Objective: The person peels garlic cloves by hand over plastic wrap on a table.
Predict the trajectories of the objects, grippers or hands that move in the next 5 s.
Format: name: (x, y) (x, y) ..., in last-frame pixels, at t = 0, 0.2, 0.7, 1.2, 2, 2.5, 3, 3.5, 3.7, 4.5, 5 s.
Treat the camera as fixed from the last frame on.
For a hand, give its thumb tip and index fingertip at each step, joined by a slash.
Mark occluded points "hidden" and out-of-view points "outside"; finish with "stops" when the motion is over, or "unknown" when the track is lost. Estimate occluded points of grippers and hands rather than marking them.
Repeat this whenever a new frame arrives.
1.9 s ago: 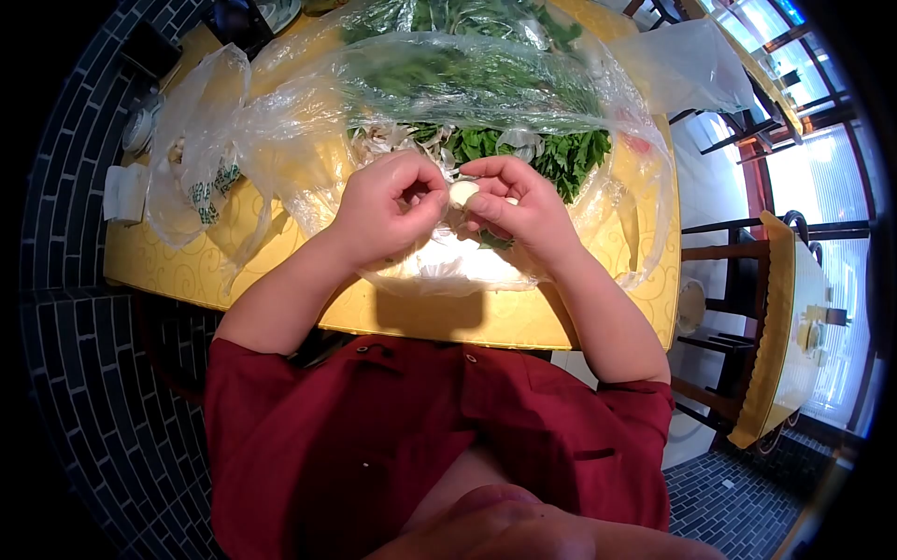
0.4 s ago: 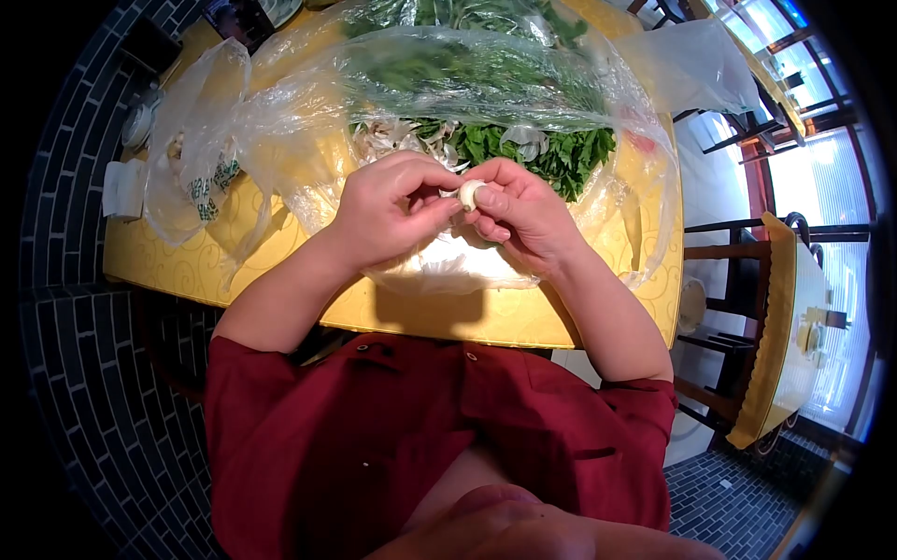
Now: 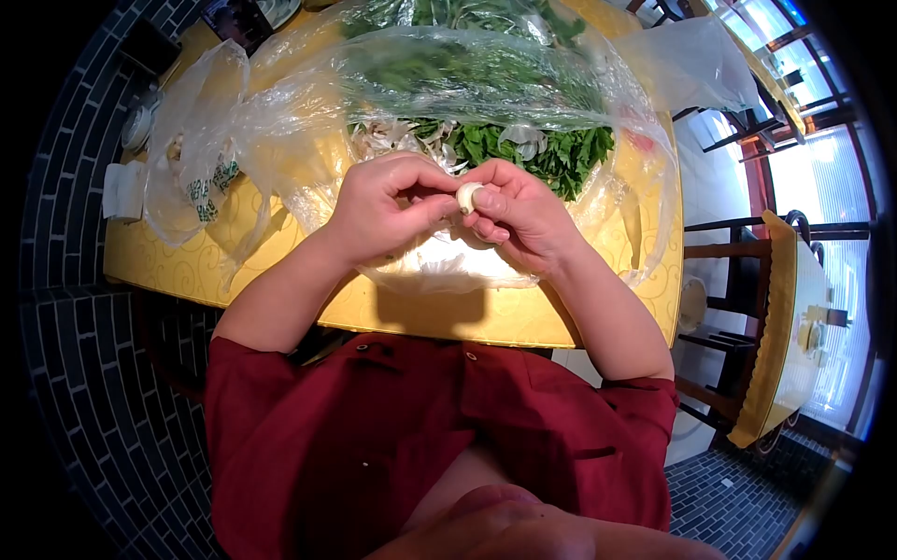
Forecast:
pale garlic clove: (468, 196) (468, 196) (467, 195) (469, 187) (467, 209) (472, 197) (453, 180) (464, 187) (461, 192) stops
left hand: (452, 204)/(455, 185) (451, 203)/(453, 184) (447, 202)/(452, 183) (446, 195)/(449, 180) (414, 161)/(414, 155) (441, 211)/(462, 182) (448, 197)/(444, 175) (438, 191)/(444, 177) (448, 197)/(445, 183) stops
right hand: (477, 191)/(467, 185) (477, 190)/(468, 185) (477, 190)/(467, 183) (474, 188)/(470, 178) (474, 207)/(464, 183) (487, 183)/(466, 177) (469, 192)/(458, 174) (463, 209)/(463, 175) stops

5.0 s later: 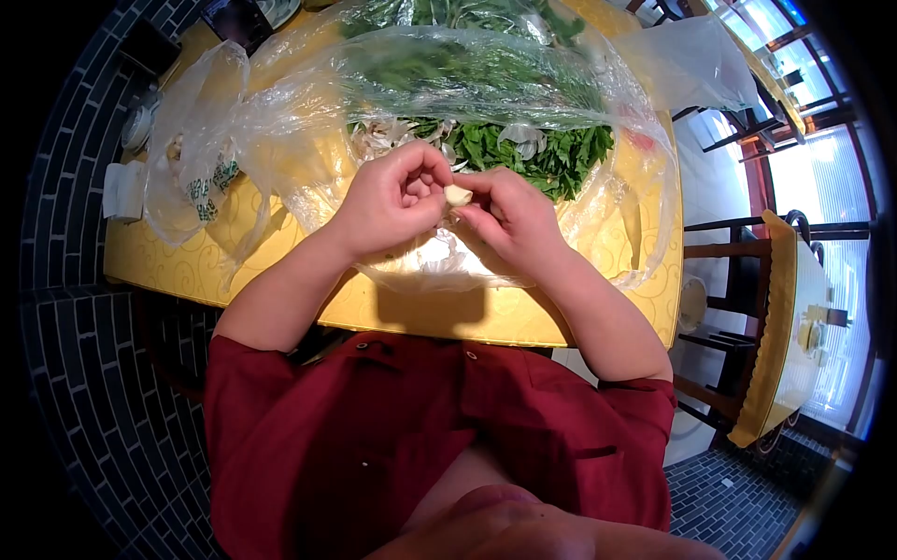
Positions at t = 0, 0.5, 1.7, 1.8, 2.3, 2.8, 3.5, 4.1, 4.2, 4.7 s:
pale garlic clove: (457, 195) (464, 184) (476, 167) (468, 174) (465, 181) (469, 178) (463, 184) (468, 192) (464, 197) (460, 183)
pale garlic clove: hidden hidden (518, 195) (513, 198) (513, 199) hidden hidden (495, 217) (489, 222) hidden
left hand: (441, 198)/(443, 183) (448, 193)/(442, 180) (430, 167)/(436, 150) (441, 181)/(447, 155) (441, 191)/(444, 172) (445, 195)/(451, 179) (434, 189)/(435, 183) (452, 199)/(460, 177) (450, 198)/(454, 179) (413, 177)/(438, 176)
right hand: (461, 214)/(459, 180) (465, 207)/(469, 174) (482, 192)/(481, 157) (475, 198)/(473, 164) (475, 192)/(464, 168) (489, 172)/(471, 170) (483, 177)/(464, 173) (485, 177)/(464, 189) (477, 182)/(457, 196) (473, 188)/(455, 184)

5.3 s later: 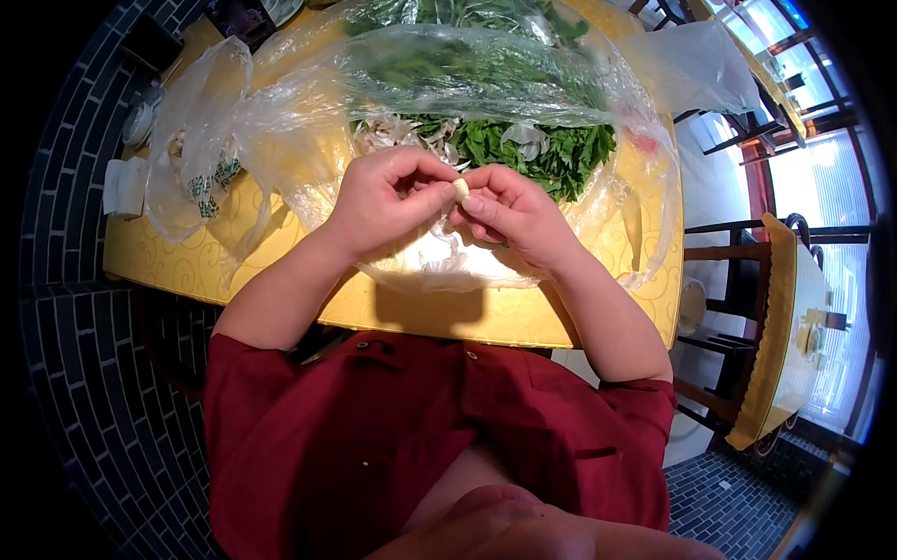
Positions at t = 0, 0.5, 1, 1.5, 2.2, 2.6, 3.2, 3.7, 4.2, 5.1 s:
left hand: (444, 191)/(448, 179) (446, 191)/(452, 183) (447, 192)/(450, 185) (447, 192)/(452, 186) (445, 189)/(451, 186) (446, 191)/(452, 188) (446, 190)/(449, 178) (443, 188)/(444, 181) (440, 194)/(439, 187) (417, 162)/(429, 156)
right hand: (466, 199)/(455, 190) (466, 201)/(455, 192) (466, 203)/(455, 194) (465, 207)/(456, 199) (466, 206)/(456, 198) (466, 206)/(456, 198) (467, 198)/(461, 188) (461, 203)/(466, 191) (459, 211)/(469, 192) (489, 180)/(461, 183)

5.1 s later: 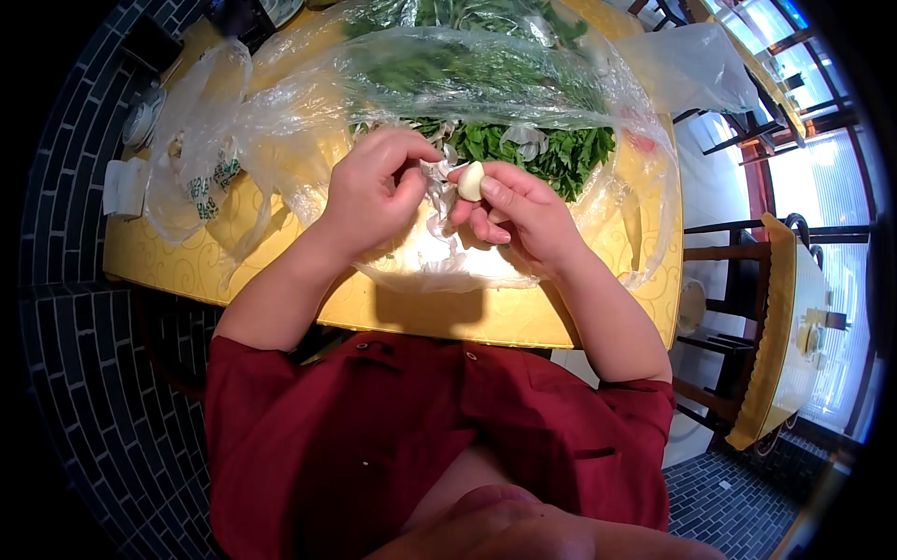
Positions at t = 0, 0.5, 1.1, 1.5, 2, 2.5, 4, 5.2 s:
pale garlic clove: (471, 182) (464, 183) (621, 156) hidden hidden hidden hidden hidden
left hand: (416, 162)/(428, 156) (442, 188)/(442, 178) (430, 181)/(436, 170) (424, 212)/(431, 201) (423, 214)/(429, 201) (431, 215)/(442, 199) (210, 169)/(210, 156) (473, 197)/(471, 164)
right hand: (488, 180)/(460, 183) (469, 193)/(456, 176) (644, 135)/(614, 125) (727, 73)/(721, 61) (628, 74)/(626, 75) (681, 73)/(674, 67) (525, 248)/(515, 245) (516, 226)/(508, 206)

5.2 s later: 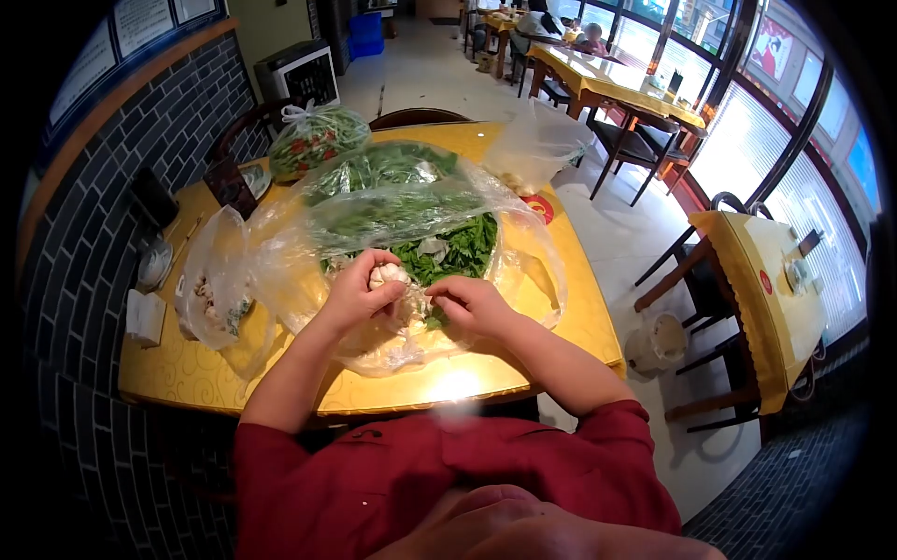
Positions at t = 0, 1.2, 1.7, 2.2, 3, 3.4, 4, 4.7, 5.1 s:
white garlic bulb: (388, 279) (390, 272) (396, 295) (400, 309) (364, 280) (374, 297) stops
garlic clove with brownish skin: hidden hidden hidden hidden (411, 271) (405, 280) (404, 292) stops
left hand: (401, 286)/(398, 270) (390, 285)/(389, 256) (409, 315)/(399, 272) (415, 323)/(400, 286) (386, 282)/(375, 270) (398, 296)/(396, 295) (400, 293)/(401, 293) (399, 302)/(399, 299) (396, 300)/(397, 299)
right hand: (439, 302)/(430, 291) (403, 286)/(403, 270) (395, 303)/(404, 295) (398, 314)/(406, 305) (411, 269)/(394, 264) (406, 289)/(398, 272) (406, 298)/(405, 284) stops

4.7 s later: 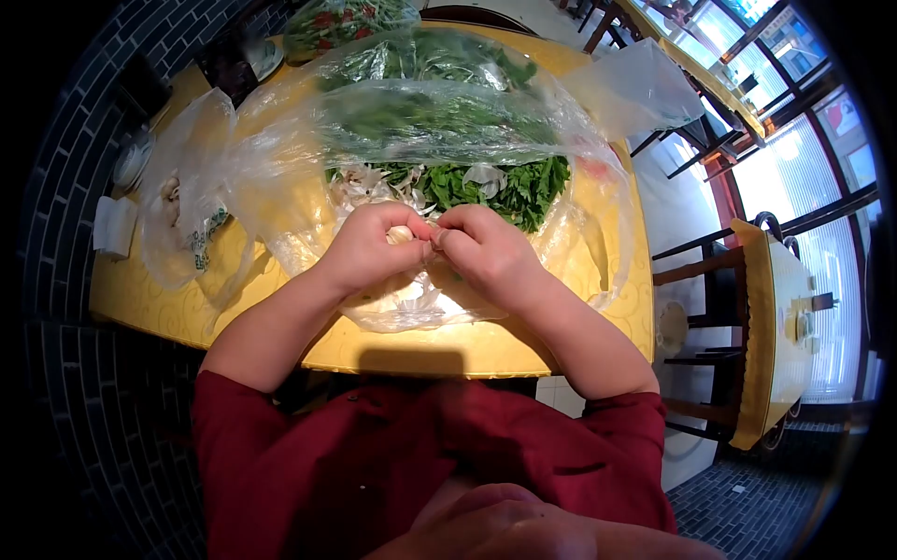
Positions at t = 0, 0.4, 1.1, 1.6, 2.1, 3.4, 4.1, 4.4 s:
white garlic bulb: (399, 235) (400, 233) (387, 213) (390, 224) (391, 228) (397, 227) (387, 218) (388, 218)
garlic clove with brownish skin: (433, 238) (437, 238) (453, 202) (431, 229) (427, 237) (435, 232) (437, 216) (435, 219)
left hand: (428, 246)/(428, 240) (425, 243)/(425, 241) (407, 216)/(405, 213) (425, 230)/(424, 218) (414, 232)/(419, 225) (421, 231)/(421, 219) (412, 221)/(417, 210) (419, 224)/(421, 215)
right hand: (441, 252)/(445, 239) (440, 252)/(446, 234) (455, 211)/(450, 187) (438, 238)/(443, 220) (433, 248)/(440, 222) (437, 243)/(443, 217) (444, 227)/(435, 202) (437, 231)/(434, 210)

